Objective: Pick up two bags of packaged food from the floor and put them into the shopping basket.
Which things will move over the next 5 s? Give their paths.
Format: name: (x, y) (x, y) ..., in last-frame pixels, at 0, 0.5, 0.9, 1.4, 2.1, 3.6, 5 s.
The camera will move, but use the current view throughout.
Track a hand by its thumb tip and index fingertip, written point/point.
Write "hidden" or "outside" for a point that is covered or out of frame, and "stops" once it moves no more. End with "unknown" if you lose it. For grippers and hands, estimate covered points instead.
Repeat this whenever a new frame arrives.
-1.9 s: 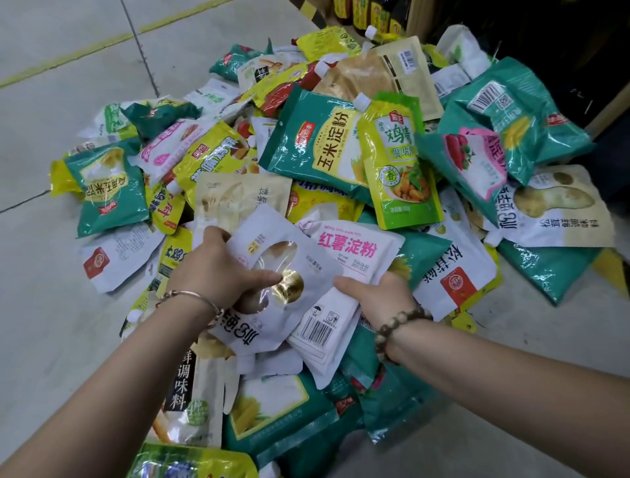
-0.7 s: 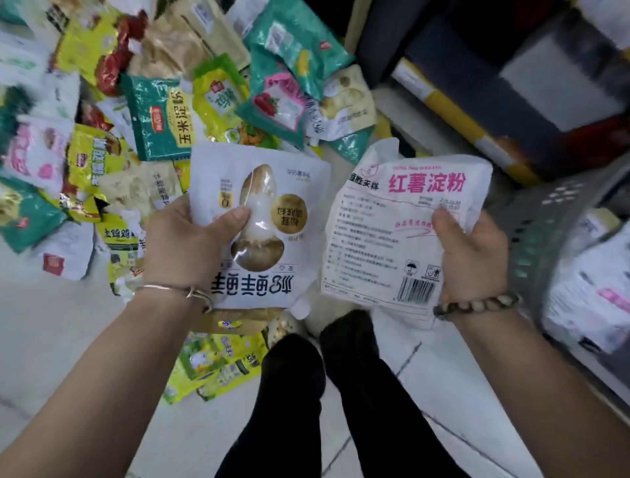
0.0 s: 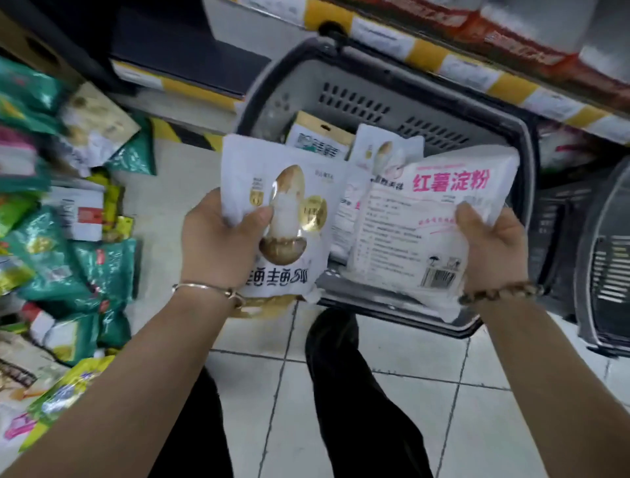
white mushroom seasoning pouch with gold seal: (283, 219) (340, 217) (356, 217) (355, 217) (355, 217) (355, 217) hidden
yellow chicken bouillon pouch with light green base: (69, 389) (69, 389) (69, 389) (69, 389) (69, 389) (84, 392) (111, 461)
left hand: (261, 205)/(259, 200) (338, 212)/(330, 206) (358, 234)/(359, 182) (376, 242)/(392, 193) (273, 269)/(249, 234) (85, 398)/(42, 391) (120, 469)/(124, 475)
right hand: (457, 207)/(453, 192) (414, 228)/(411, 225) (402, 244)/(427, 207) (381, 248)/(411, 202) (331, 249)/(332, 212) (90, 381)/(91, 366) (79, 430)/(48, 412)

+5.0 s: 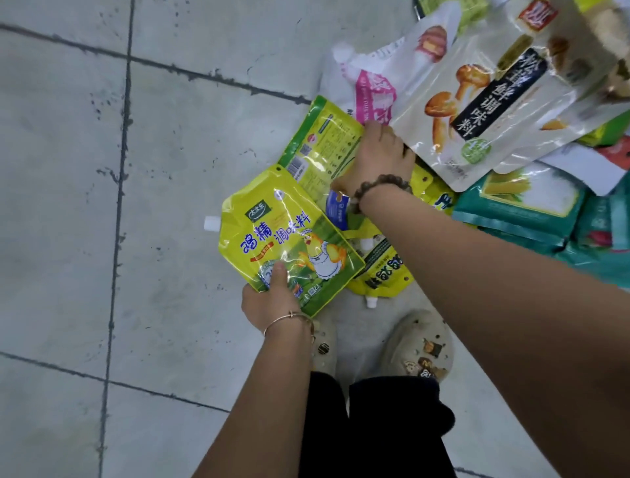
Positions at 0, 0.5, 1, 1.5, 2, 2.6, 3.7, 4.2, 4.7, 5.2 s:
yellow chicken bouillon pouch with light green base: (287, 241) (295, 238) (556, 373) hidden hidden outside outside stops
yellow chicken bouillon pouch with light green base: (325, 163) (390, 197) outside hidden hidden outside outside outside outside hidden
left hand: (278, 261)/(270, 270) (280, 261)/(271, 264) (466, 379)/(495, 398) unknown
right hand: (334, 179)/(370, 128) (406, 191)/(428, 179) outside unknown

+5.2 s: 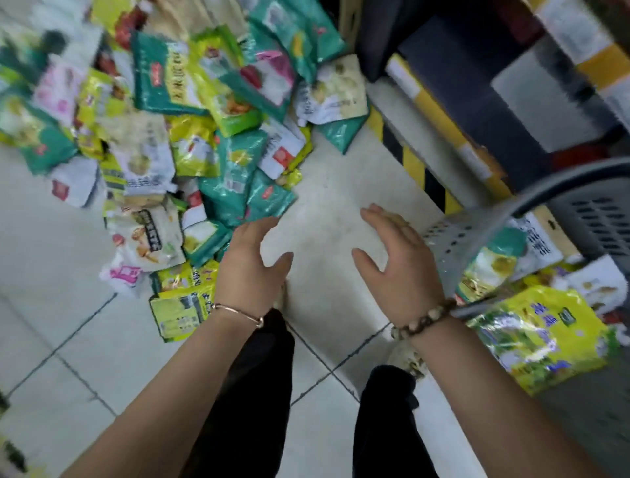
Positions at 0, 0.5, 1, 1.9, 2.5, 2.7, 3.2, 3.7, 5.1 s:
yellow chicken bouillon pouch with dark green base: (185, 310) (185, 310) (196, 311) (190, 301) (205, 245) (206, 234) (204, 233) (215, 241) (624, 385)
yellow chicken bouillon pouch with dark green base: (185, 276) (185, 276) (185, 276) (185, 276) (187, 287) (187, 284) (173, 297) (136, 297) (535, 287)
left hand: (287, 253)/(275, 219) (163, 281)/(150, 271) (191, 312)/(183, 322) (168, 315)/(166, 316) (186, 290)/(196, 300) (182, 279)/(194, 288) (173, 299)/(169, 304) (128, 299)/(122, 295) (531, 272)/(528, 246)
right hand: (356, 250)/(361, 212) (209, 246)/(209, 226) (198, 282)/(193, 274) (174, 289)/(184, 273) (185, 249)/(183, 239) (185, 239)/(191, 230) (183, 231)/(192, 227) (188, 227)/(207, 224) outside

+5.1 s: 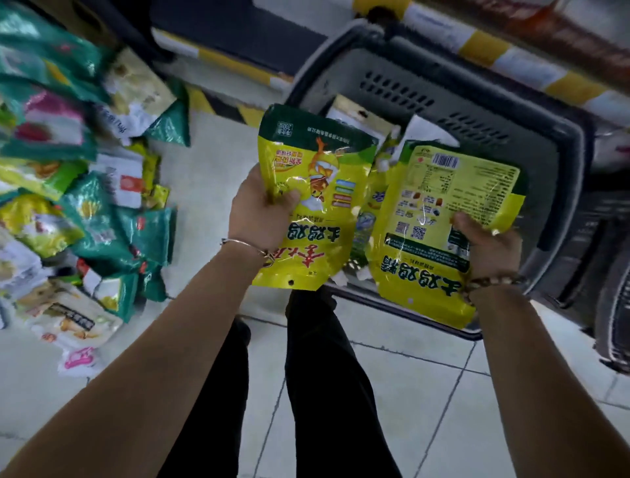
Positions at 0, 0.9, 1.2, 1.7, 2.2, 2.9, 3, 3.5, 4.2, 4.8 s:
yellow chicken bouillon pouch with dark green base: (443, 229) (408, 171) (410, 171) (401, 173) stops
yellow chicken bouillon pouch with dark green base: (313, 197) (338, 150) (349, 145) (340, 160) stops
left hand: (299, 188)/(291, 166) (334, 134)/(317, 112) (345, 151)/(354, 97) (335, 191)/(355, 120) (351, 161)/(356, 121) (133, 208)/(114, 179) (115, 223)/(98, 196) (113, 241)/(95, 226) (117, 202)/(73, 200) (106, 214)/(65, 204)
right hand: (456, 212)/(466, 211) (421, 154)/(438, 163) (413, 166)/(460, 143) (367, 203)/(406, 146) (375, 191)/(412, 142) (163, 195)/(164, 154) (149, 205)/(150, 168) (134, 225)/(133, 205) (137, 213)/(139, 200) (129, 229)/(136, 201)

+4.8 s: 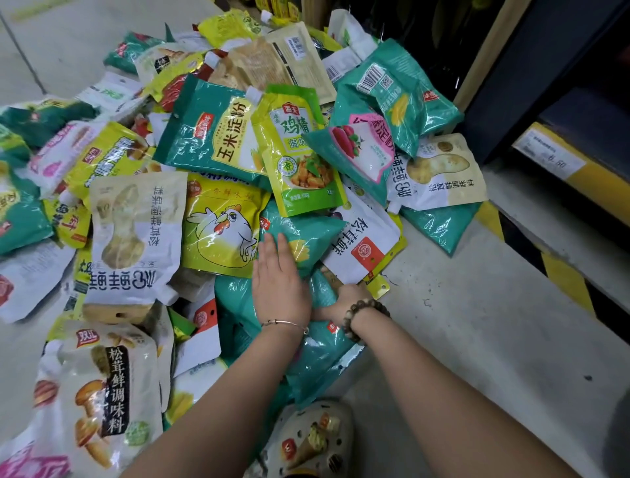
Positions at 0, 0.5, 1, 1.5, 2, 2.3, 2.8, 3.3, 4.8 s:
teal corn starch bag: (295, 246) (295, 238) (286, 259) (329, 254) outside outside hidden hidden outside
teal and pink sweet potato starch bag: (323, 335) (317, 332) (349, 333) (530, 326) hidden hidden hidden hidden hidden
left hand: (296, 272)/(272, 229) (275, 257)/(276, 232) (258, 248)/(269, 246) (294, 215)/(291, 205) unknown
right hand: (304, 310)/(327, 279) (315, 311)/(341, 322) (362, 305)/(374, 309) (521, 303)/(517, 313) unknown

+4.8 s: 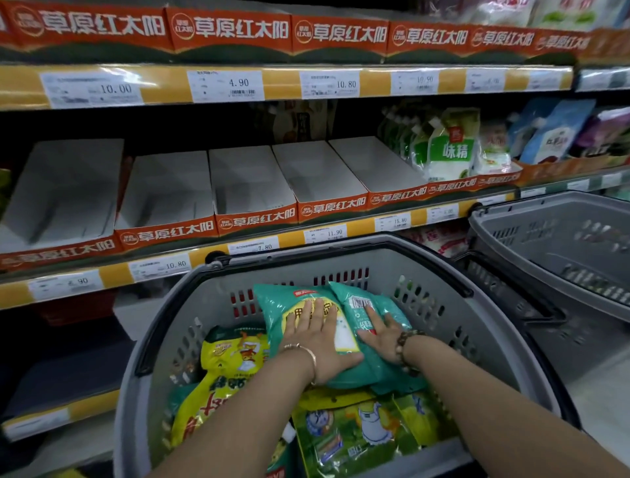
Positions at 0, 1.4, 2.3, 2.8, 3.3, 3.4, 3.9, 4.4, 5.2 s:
left hand: (361, 352)/(331, 301) (159, 354)/(147, 311) outside outside outside outside outside outside outside
right hand: (358, 338)/(364, 305) (240, 329)/(238, 292) outside outside outside outside outside outside outside

